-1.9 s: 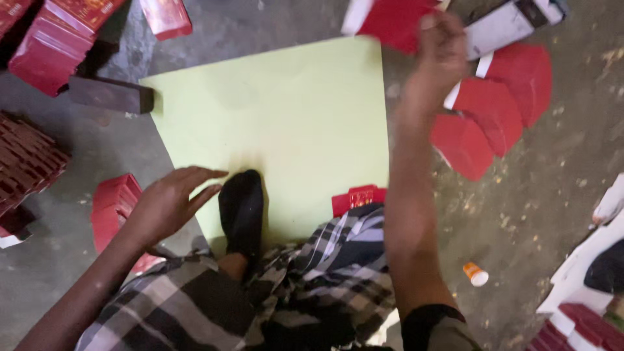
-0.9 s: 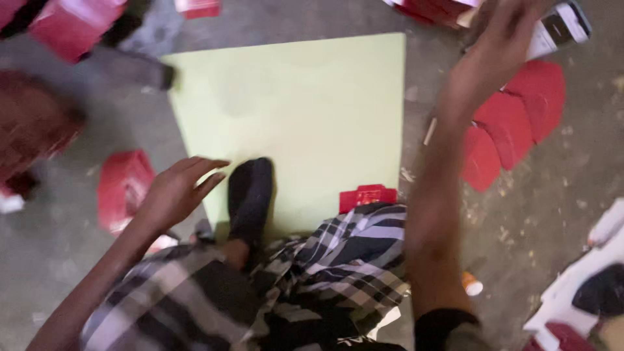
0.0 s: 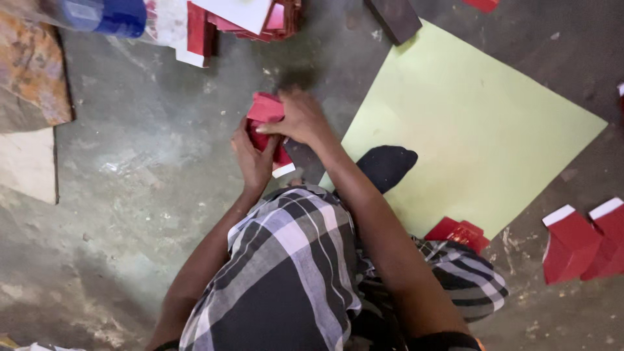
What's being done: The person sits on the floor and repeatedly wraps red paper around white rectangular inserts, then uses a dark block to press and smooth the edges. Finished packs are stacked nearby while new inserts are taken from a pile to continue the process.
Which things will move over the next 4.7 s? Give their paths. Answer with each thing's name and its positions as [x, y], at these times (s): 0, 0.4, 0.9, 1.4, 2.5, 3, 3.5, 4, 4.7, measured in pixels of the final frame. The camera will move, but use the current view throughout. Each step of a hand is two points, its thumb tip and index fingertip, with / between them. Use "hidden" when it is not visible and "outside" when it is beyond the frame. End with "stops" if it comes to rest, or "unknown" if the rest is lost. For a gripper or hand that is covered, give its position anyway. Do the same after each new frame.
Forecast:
stack of red paper sleeves with white tabs: [265, 121] [380, 131] [446, 163] [439, 161] [459, 162] [429, 157] [434, 159] [439, 151] [431, 152]
left hand: [277, 137]/[246, 116] [354, 143]/[356, 108] [408, 164]/[424, 142] [405, 156]/[431, 138] [411, 173]/[433, 145] [408, 135]/[409, 136] [411, 137]/[411, 135] [413, 159]/[419, 137] [397, 152]/[411, 127]
right hand: [267, 124]/[285, 96] [377, 146]/[390, 127] [421, 176]/[474, 156] [405, 165]/[444, 148] [435, 179]/[476, 174] [448, 180]/[472, 158] [470, 156]/[461, 134] [466, 162]/[433, 138] [412, 177]/[456, 164]

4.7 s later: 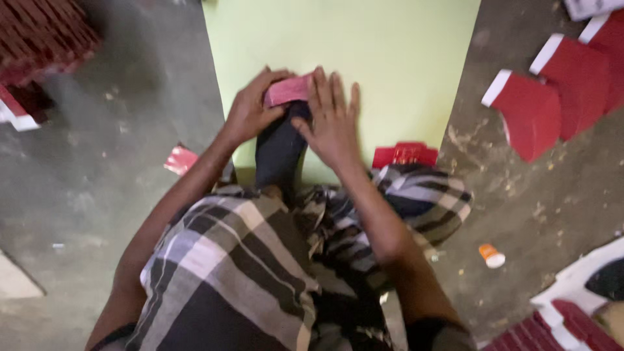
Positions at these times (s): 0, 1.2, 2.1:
stack of red paper sleeves with white tabs: [291, 91] [283, 85] [304, 64]
left hand: [286, 104]/[285, 69] [282, 100]/[269, 60] [293, 75]/[284, 46]
right hand: [308, 124]/[341, 87] [346, 59]/[301, 60] [312, 118]/[373, 71]

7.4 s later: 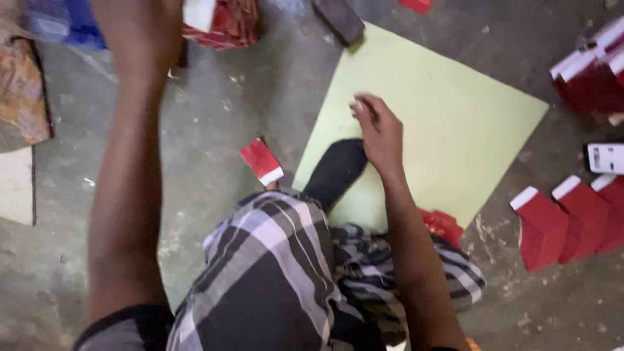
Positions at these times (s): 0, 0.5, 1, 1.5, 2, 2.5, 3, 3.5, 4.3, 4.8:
stack of white-backed red carton blanks: [200, 13] [234, 17] [339, 34] [383, 172] [390, 165] [383, 168] [405, 172] [347, 181] stops
right hand: [361, 106]/[359, 98] outside [387, 58]/[392, 50] [403, 186]/[431, 161] [391, 171]/[416, 150] [385, 171]/[399, 154] [400, 179]/[412, 166] [353, 211]/[365, 187] [348, 213]/[367, 178] [351, 211]/[366, 177]

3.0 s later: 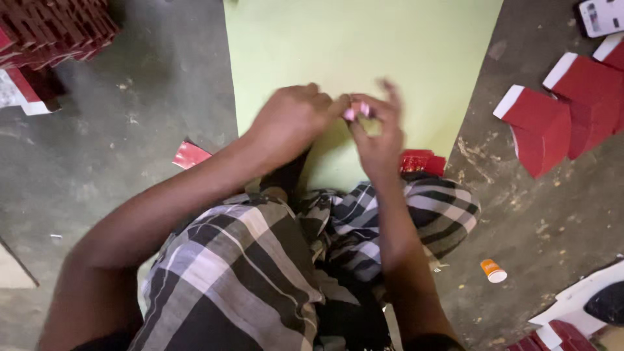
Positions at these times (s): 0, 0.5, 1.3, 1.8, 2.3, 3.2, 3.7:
stack of white-backed red carton blanks: [353, 110] [302, 140] [305, 143] [303, 143] [297, 144] [302, 146] [303, 145]
left hand: [325, 116]/[337, 97] [284, 137]/[273, 113] [279, 144]/[316, 116] [287, 142]/[282, 103] [292, 136]/[287, 126] [280, 149]/[312, 122] [282, 148]/[311, 119]
right hand: [354, 119]/[361, 99] [321, 170]/[323, 140] [315, 173]/[321, 129] stops

